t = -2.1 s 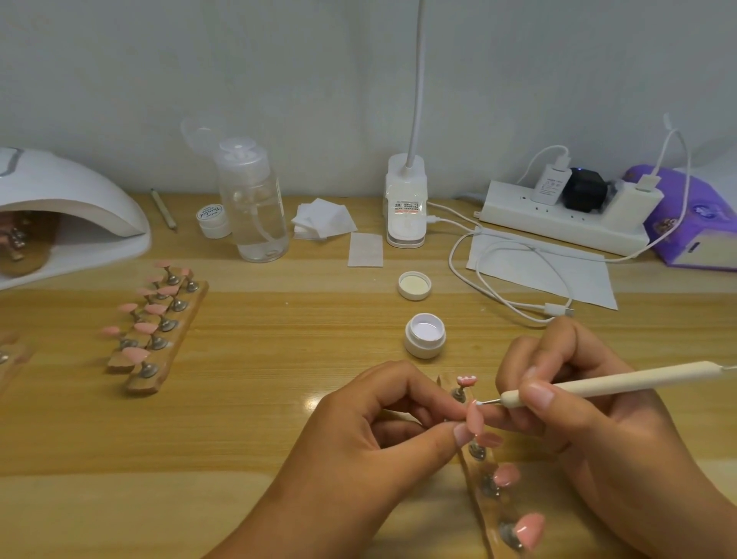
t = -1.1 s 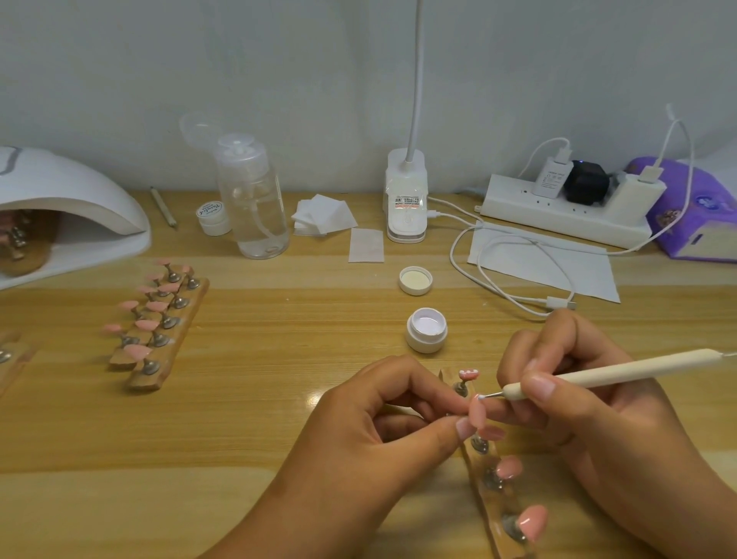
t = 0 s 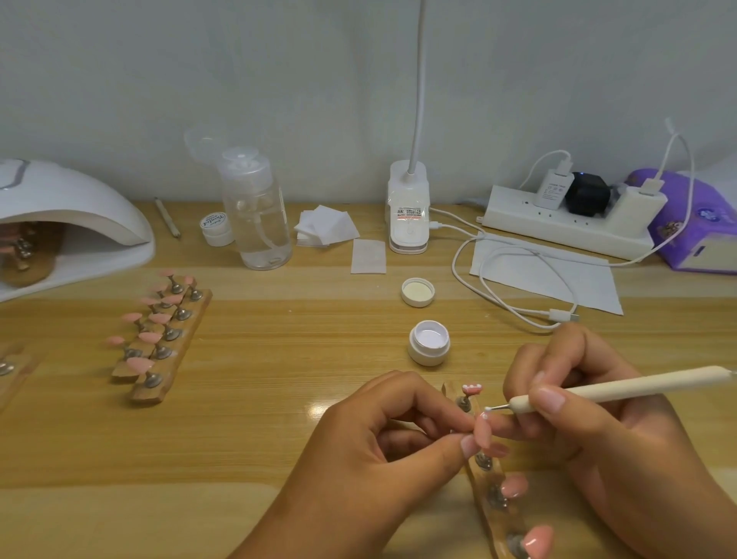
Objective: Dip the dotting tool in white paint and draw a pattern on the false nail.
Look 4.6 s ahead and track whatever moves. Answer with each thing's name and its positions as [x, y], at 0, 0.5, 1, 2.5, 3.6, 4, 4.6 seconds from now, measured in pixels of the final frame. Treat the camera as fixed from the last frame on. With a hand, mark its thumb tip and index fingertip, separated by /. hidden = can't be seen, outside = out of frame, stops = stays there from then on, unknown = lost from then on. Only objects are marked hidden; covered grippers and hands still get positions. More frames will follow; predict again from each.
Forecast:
cream dotting tool: [617, 390] [616, 392] [619, 394] [487, 285] [641, 269] [641, 420] [633, 432]
pink false nail on metal stand: [483, 431] [483, 432] [482, 432] [450, 382] [453, 383] [466, 403] [480, 419]
left hand: [494, 464]/[482, 449] [496, 464]/[481, 449] [496, 463]/[479, 445] [467, 423]/[477, 392] [462, 419]/[471, 392] [477, 430]/[471, 421] [484, 447]/[482, 436]
right hand: [535, 403]/[550, 409] [530, 403]/[545, 408] [534, 407]/[552, 409] [447, 314]/[436, 316] [561, 292]/[551, 277] [544, 399]/[573, 395] [532, 407]/[565, 410]

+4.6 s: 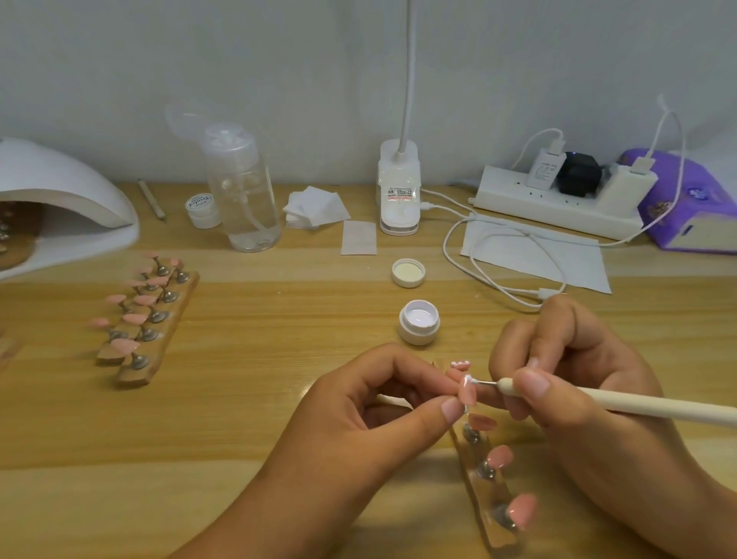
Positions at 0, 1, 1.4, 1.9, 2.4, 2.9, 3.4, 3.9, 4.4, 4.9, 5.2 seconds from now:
cream dotting tool: [616, 401] [617, 386] [615, 388] [609, 389] [611, 389] [608, 390] [607, 390] [607, 392] [610, 387] [638, 317] [541, 232]
pink false nail on metal stand: [466, 392] [469, 395] [469, 396] [469, 396] [469, 396] [469, 396] [469, 396] [469, 396] [469, 396] [452, 381] [410, 340]
left hand: [470, 419]/[468, 409] [475, 429]/[465, 408] [474, 431]/[466, 412] [476, 431]/[467, 413] [472, 430]/[464, 412] [473, 426]/[465, 408] [473, 428]/[465, 410] [473, 428]/[465, 410] [472, 427]/[466, 411] [458, 404]/[454, 390] [415, 368]/[422, 349]
right hand: [517, 379]/[550, 382] [528, 358]/[554, 376] [523, 353]/[554, 376] [523, 357]/[552, 376] [519, 358]/[550, 377] [518, 355]/[550, 374] [516, 355]/[548, 374] [514, 362]/[547, 378] [531, 361]/[552, 378] [549, 319]/[503, 283] [460, 258]/[452, 262]

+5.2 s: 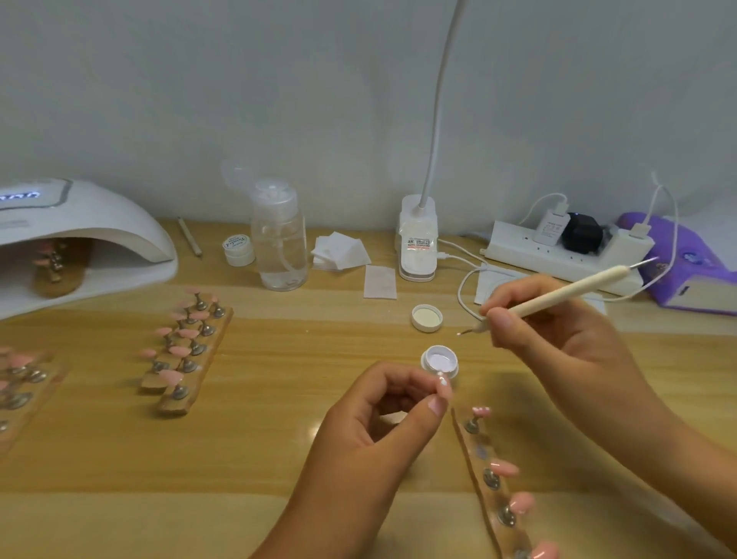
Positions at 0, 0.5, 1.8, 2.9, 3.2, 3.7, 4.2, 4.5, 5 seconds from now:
cream dotting tool: [557, 296] [496, 321] [643, 417] [617, 443] stops
pink false nail on metal stand: [443, 386] [435, 378] [470, 410] [488, 431] stops
left hand: [450, 413]/[453, 395] [441, 404]/[443, 387] [479, 437]/[478, 421] [494, 461]/[490, 446] stops
right hand: [485, 314]/[477, 316] [452, 338]/[444, 346] [556, 397]/[585, 400] [550, 416]/[573, 430] stops

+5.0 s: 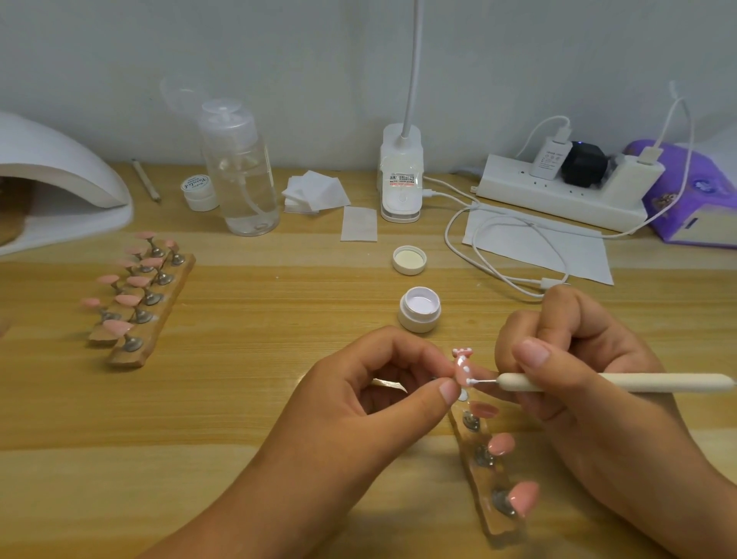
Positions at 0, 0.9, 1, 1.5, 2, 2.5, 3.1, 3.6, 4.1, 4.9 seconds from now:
cream dotting tool: [611, 383] [629, 328] [629, 317] [623, 315] [616, 203] [490, 232] [473, 246] [516, 224] [655, 385] [651, 381]
pink false nail on metal stand: [463, 371] [446, 355] [446, 347] [472, 380] stops
pink false nail on metal stand: [484, 409] [484, 409] [484, 409] [484, 409] [489, 412] [408, 330] [408, 323] [432, 341] [480, 394] [488, 405]
left hand: [468, 403]/[465, 390] [461, 391]/[458, 364] [481, 393]/[459, 364] [471, 395]/[479, 380] [517, 440]/[504, 388] [439, 376]/[429, 348] [426, 352]/[423, 337] [447, 372]/[433, 362] [500, 431]/[493, 414] [505, 443]/[494, 420]
right hand: [530, 346]/[556, 365] [544, 289]/[582, 323] [562, 268]/[582, 304] [560, 269]/[573, 300] [537, 227]/[504, 224] [443, 255]/[435, 257] [424, 268]/[423, 274] [453, 244]/[450, 249] [571, 367]/[590, 359] [552, 362]/[588, 375]

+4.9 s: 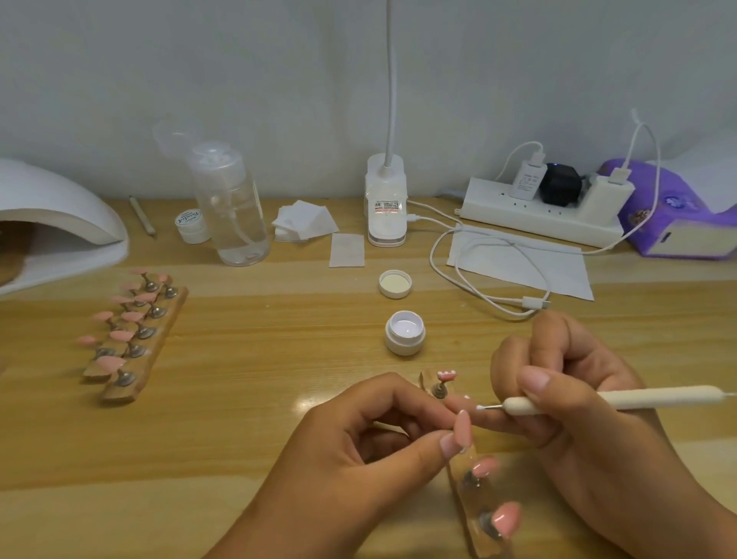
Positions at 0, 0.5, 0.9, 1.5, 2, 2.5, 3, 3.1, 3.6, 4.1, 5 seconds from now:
cream dotting tool: [610, 400] [602, 400] [601, 404] [601, 404] [602, 403] [602, 405] [604, 401] [605, 399] [554, 274] [478, 290] [585, 306]
pink false nail on metal stand: [462, 429] [466, 431] [465, 433] [466, 434] [466, 434] [465, 433] [466, 433] [467, 433] [462, 431] [460, 427] [447, 415]
left hand: [478, 466]/[469, 443] [475, 468]/[466, 447] [481, 471]/[466, 448] [480, 472]/[468, 452] [481, 474]/[469, 453] [479, 470]/[467, 450] [478, 469]/[466, 449] [480, 469]/[469, 448] [480, 463]/[473, 450] [477, 453]/[470, 446] [468, 446]/[455, 432]
right hand: [521, 384]/[555, 395] [512, 388]/[546, 399] [509, 389]/[545, 401] [509, 390]/[545, 402] [513, 390]/[547, 403] [510, 391]/[546, 403] [516, 384]/[548, 399] [515, 383]/[551, 398] [477, 234]/[489, 269] [412, 275]/[438, 302] [512, 277]/[512, 287]

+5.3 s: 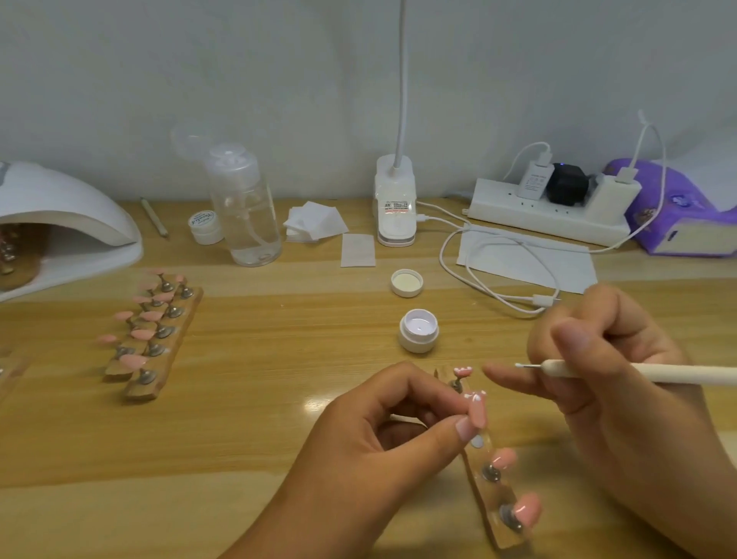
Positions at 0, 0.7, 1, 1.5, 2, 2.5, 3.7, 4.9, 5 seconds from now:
cream dotting tool: [651, 372] [628, 393] [625, 397] [624, 396] [622, 398] [623, 398] [573, 195] [548, 247] [607, 259]
pink false nail on metal stand: [477, 413] [486, 422] [485, 422] [487, 422] [488, 423] [487, 423] [481, 417] [475, 413] [473, 412]
left hand: [492, 444]/[484, 426] [498, 457]/[491, 438] [501, 454]/[490, 436] [500, 460]/[486, 439] [498, 460]/[488, 438] [501, 459]/[488, 440] [494, 447]/[490, 436] [489, 436]/[489, 430] [489, 438]/[485, 427]
right hand: [556, 350]/[583, 366] [545, 375]/[570, 393] [538, 377]/[565, 393] [531, 375]/[563, 393] [534, 374]/[563, 396] [530, 375]/[561, 395] [479, 242]/[471, 226] [461, 280]/[470, 272] [526, 284]/[542, 266]

